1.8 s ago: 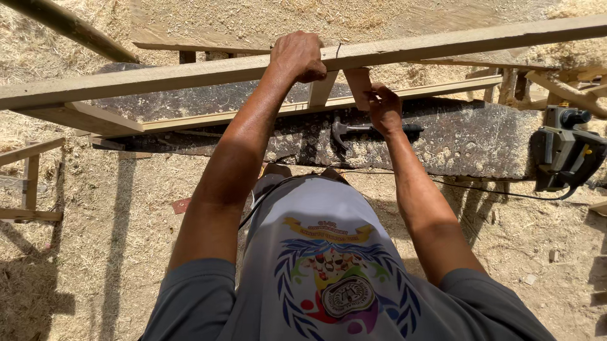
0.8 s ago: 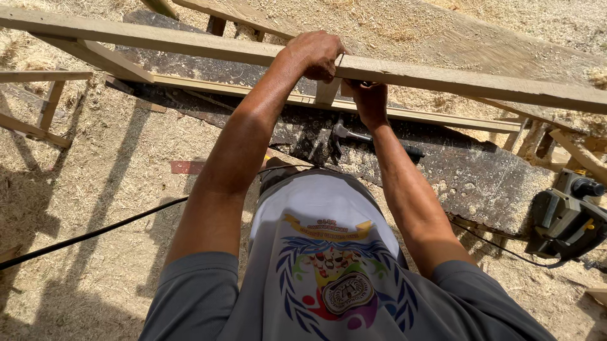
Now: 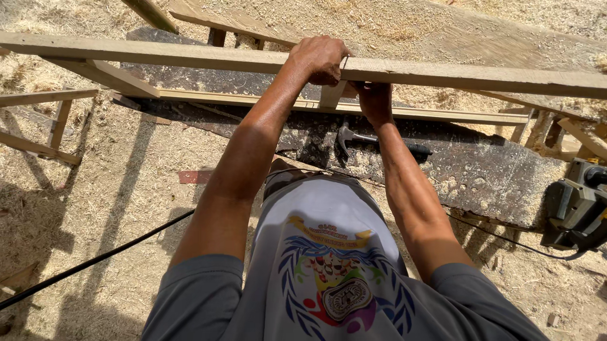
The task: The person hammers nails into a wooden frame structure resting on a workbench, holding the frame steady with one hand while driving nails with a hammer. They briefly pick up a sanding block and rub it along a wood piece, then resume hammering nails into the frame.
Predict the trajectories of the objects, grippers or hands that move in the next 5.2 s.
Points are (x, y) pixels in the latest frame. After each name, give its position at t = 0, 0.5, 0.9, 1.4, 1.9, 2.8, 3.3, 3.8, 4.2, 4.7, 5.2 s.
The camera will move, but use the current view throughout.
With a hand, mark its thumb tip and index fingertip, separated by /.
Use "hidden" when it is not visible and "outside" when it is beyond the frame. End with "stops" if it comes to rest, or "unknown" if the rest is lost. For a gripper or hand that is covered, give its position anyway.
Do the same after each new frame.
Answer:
black-handled claw hammer: (377, 143) (377, 143) (377, 143) (377, 143) (379, 141) (380, 144) (379, 134) (379, 136) (385, 144) (415, 155) (397, 123)
left hand: (342, 82)/(355, 55) (343, 81)/(355, 59) (342, 74)/(354, 61) (342, 62)/(354, 63) (337, 87)/(356, 63) (333, 86)/(352, 61) (336, 82)/(356, 59) (337, 86)/(354, 60) (340, 84)/(354, 59) (328, 74)/(334, 68) (330, 74)/(326, 65)
right hand: (344, 73)/(350, 67) (348, 74)/(348, 77) (347, 80)/(351, 72) (345, 84)/(356, 74) (363, 116)/(377, 111) (374, 116)/(361, 127) (373, 105)/(360, 118) (369, 109)/(357, 122) (372, 124)/(367, 131) (413, 138)/(404, 133) (421, 98)/(396, 123)

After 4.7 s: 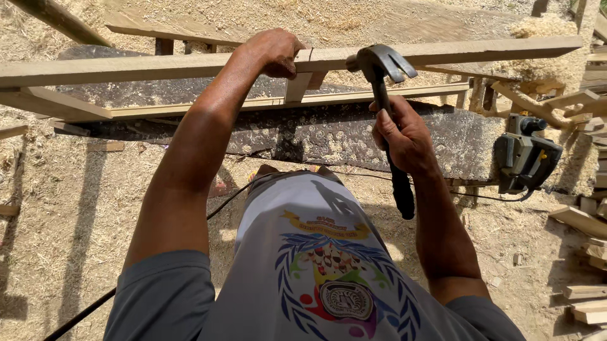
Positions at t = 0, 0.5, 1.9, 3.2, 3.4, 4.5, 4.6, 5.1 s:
black-handled claw hammer: (390, 123) (377, 89) hidden (350, 92) (357, 90) (360, 97) (358, 96) (364, 99)
left hand: (288, 69)/(292, 62) (289, 69)/(284, 61) (298, 70)/(289, 57) (298, 73)/(288, 56) (295, 61)/(288, 50) (288, 27)/(274, 35) (282, 22)/(271, 34) (298, 53)/(296, 62)
right hand: (383, 112)/(372, 110) (388, 69)/(367, 98) unknown

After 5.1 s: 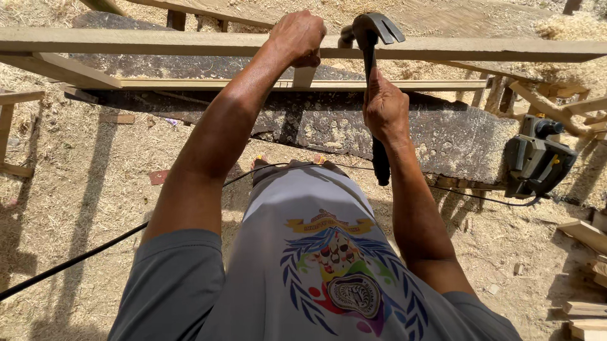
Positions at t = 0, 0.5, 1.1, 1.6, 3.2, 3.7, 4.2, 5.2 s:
long wooden frame: (304, 74) (300, 73) (304, 70) (318, 68) outside outside (253, 3) (318, 66)
black-handled claw hammer: (374, 90) (358, 118) (360, 128) (365, 128) (383, 128) stops
left hand: (312, 38)/(309, 47) (300, 44)/(299, 41) (324, 59)/(318, 40) (338, 66)/(322, 44) unknown
right hand: (375, 72)/(364, 96) (346, 117)/(355, 122) (352, 125)/(360, 119) (356, 81)/(358, 98) (369, 33)/(372, 42) (321, 69)/(353, 40) (409, 26)/(407, 33) (367, 71)/(369, 78)

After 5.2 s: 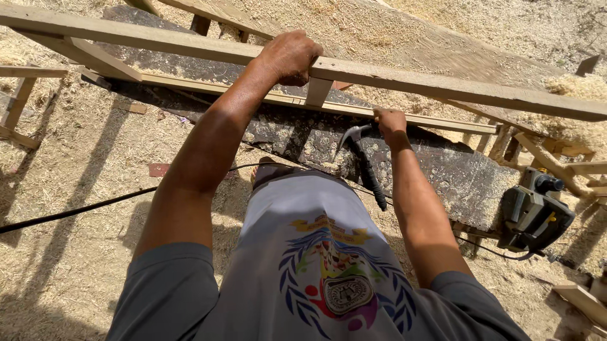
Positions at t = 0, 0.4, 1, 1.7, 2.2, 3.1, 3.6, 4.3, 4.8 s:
black-handled claw hammer: (366, 163) (351, 158) (350, 165) (352, 160) (352, 160) (352, 160) (352, 160) (357, 166) (374, 129)
large steel nail: hidden hidden hidden (294, 42) (288, 96) (316, 128) (308, 127) (305, 87) (309, 53)
left hand: (308, 78)/(311, 62) (307, 75)/(315, 68) (307, 32)/(317, 0) (334, 85)/(324, 68) (303, 79)/(297, 82) (322, 112)/(317, 121) (317, 127)/(317, 136) (302, 68)/(310, 66) (310, 34)/(307, 18)
right hand: (369, 102)/(371, 109) (345, 138)/(370, 134) (348, 162)/(367, 151) (342, 132)/(339, 121) (327, 122)/(326, 113) (328, 128)/(328, 122) (332, 137)/(326, 132) (347, 154)/(358, 153) (377, 124)/(370, 143)

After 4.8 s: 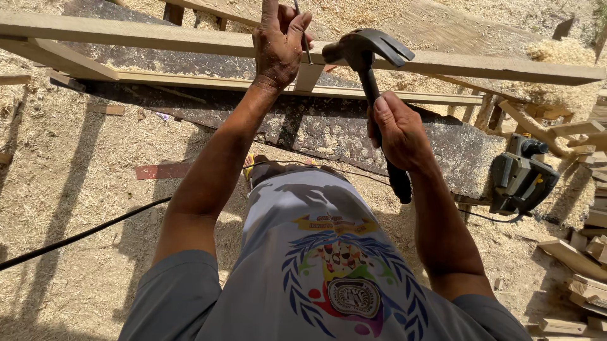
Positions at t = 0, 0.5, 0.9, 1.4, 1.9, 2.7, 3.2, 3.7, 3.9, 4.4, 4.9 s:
black-handled claw hammer: (378, 107) (370, 100) (372, 90) (397, 56) (365, 59) (573, 68) (530, 44) (377, 81) (373, 90) (369, 93) (368, 98)
large steel nail: (303, 34) (300, 20) (308, 24) (309, 27) (313, 25) (317, 20) (317, 23) (315, 33) (305, 33) (322, 43) (313, 36)
left hand: (303, 14)/outside (302, 27)/(302, 35) (313, 28)/(311, 31) (314, 31)/(314, 28) (317, 30)/(318, 23) (318, 21)/(319, 19) (319, 23)/(319, 21) (321, 29)/(314, 33) (315, 27)/(312, 36) (312, 37)/(321, 34) (323, 29)/(328, 26)
right hand: (381, 102)/(374, 122) (362, 84)/(366, 104) (372, 67)/(372, 98) (401, 11)/(388, 51) (357, 31)/(363, 67) (456, 17)/(437, 49) outside/(449, 9) (366, 59)/(374, 90) (363, 73)/(370, 94) (359, 73)/(363, 97) (359, 80)/(363, 102)

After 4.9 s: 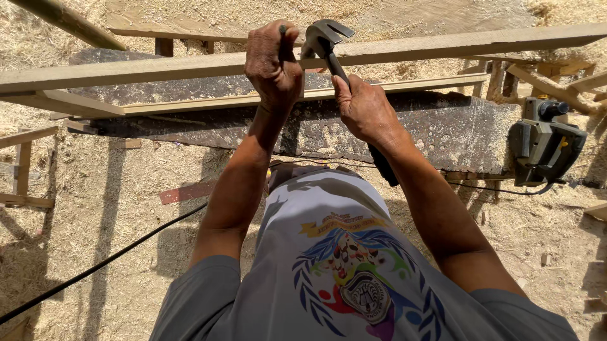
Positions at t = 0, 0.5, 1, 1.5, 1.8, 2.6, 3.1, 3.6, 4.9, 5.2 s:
black-handled claw hammer: (349, 93) (350, 92) (394, 57) (351, 62) (378, 48) (364, 54) (353, 74) (359, 74) (350, 115) (350, 115)
large steel nail: (283, 43) (292, 37) (298, 38) (303, 39) (303, 40) (303, 38) (302, 49) (304, 42) (288, 47) (311, 42)
left hand: (291, 34)/(295, 30) (295, 38)/(300, 43) (304, 39)/(303, 41) (309, 42)/(307, 37) (307, 43)/(308, 37) (309, 39)/(307, 37) (307, 39)/(307, 37) (309, 43)/(306, 41) (297, 41)/(303, 44) (305, 41)/(311, 37)
right hand: (337, 77)/(348, 97) (345, 75)/(343, 95) (394, 16)/(390, 55) (341, 46)/(357, 70) (381, 31)/(389, 65) (350, 35)/(359, 61) (348, 62)/(365, 89) (343, 47)/(361, 72) (313, 62)/(335, 53) (313, 63)/(333, 58)

